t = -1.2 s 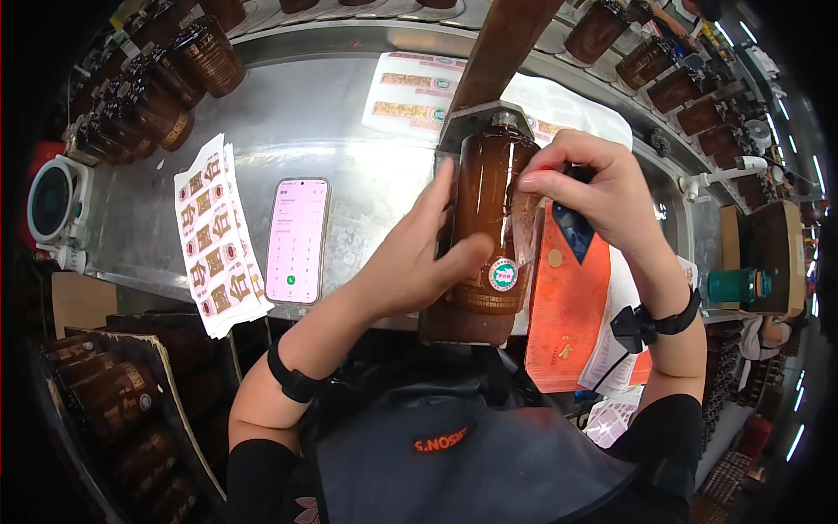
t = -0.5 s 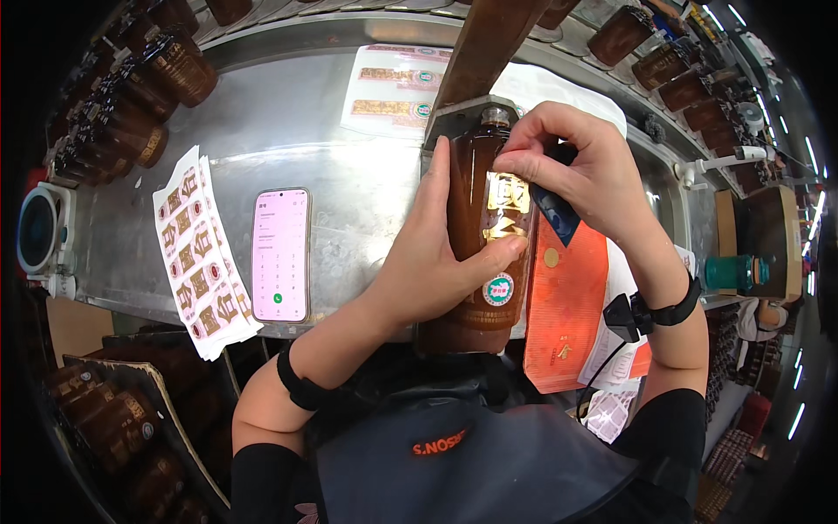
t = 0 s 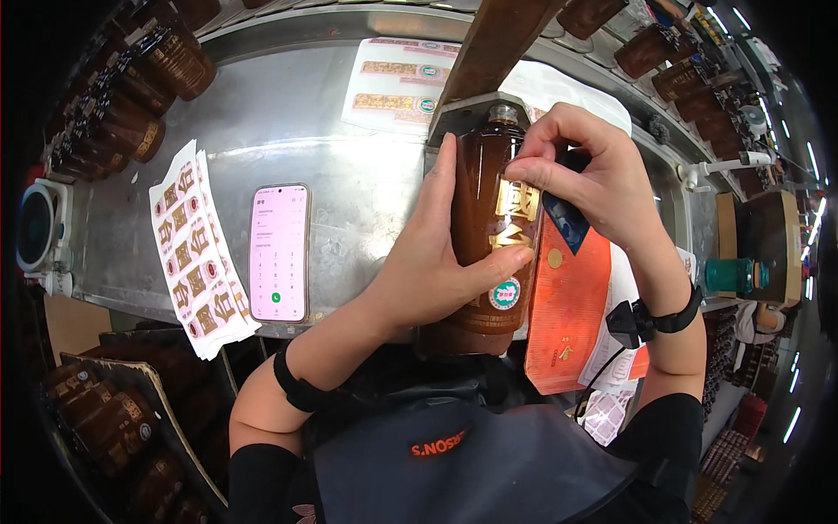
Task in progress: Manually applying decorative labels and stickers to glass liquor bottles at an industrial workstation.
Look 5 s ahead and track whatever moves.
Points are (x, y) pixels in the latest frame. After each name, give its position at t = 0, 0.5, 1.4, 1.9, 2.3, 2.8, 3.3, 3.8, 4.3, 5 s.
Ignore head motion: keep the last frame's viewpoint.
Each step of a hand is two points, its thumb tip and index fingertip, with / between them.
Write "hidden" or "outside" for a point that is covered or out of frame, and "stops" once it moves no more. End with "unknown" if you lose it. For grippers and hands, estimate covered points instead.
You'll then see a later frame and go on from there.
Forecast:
gold character label sticker: (515, 220) (515, 219) (511, 224) (504, 228) (506, 226) (503, 226) (504, 227) (498, 225) (493, 225) (500, 215)
dark blue scraper card: (567, 215) (566, 215) (586, 235) (566, 251) (568, 243) (559, 235) (558, 236) (571, 151) (579, 126) (576, 243)
left hand: (508, 252)/(450, 140) (510, 251)/(452, 136) (509, 227)/(445, 151) (498, 199)/(455, 140) (500, 176)/(462, 129) (497, 160)/(473, 130) (499, 161)/(476, 131) (502, 168)/(474, 131) (497, 166)/(468, 129) (472, 236)/(440, 169)
right hand: (513, 173)/(533, 160) (514, 172)/(534, 161) (556, 166)/(549, 129) (530, 194)/(530, 150) (532, 175)/(534, 133) (525, 169)/(522, 136) (523, 170)/(520, 138) (586, 135)/(566, 112) (570, 123)/(565, 107) (578, 207)/(560, 204)

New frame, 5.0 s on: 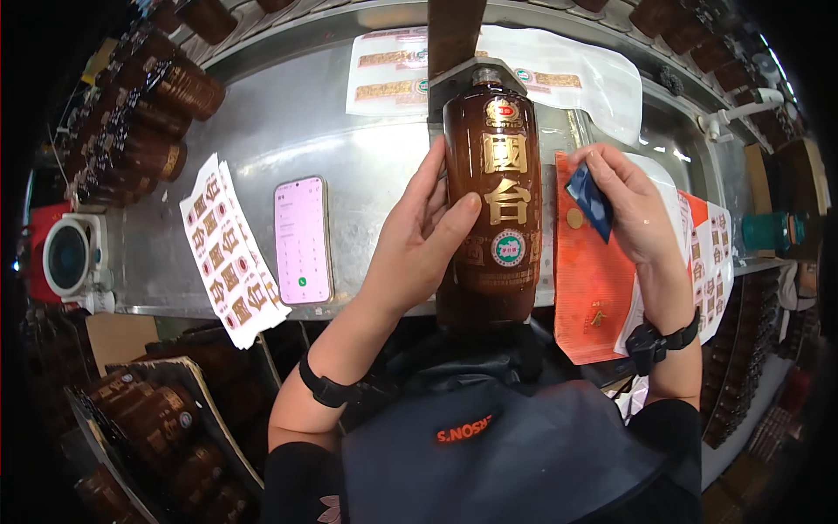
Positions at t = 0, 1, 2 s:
dark blue scraper card: (591, 199) (572, 249) (547, 174)
left hand: (476, 200)/(442, 143) (500, 197)/(465, 142) (500, 205)/(452, 142)
right hand: (586, 161)/(568, 161) (533, 201)/(523, 172) (550, 178)/(546, 152)

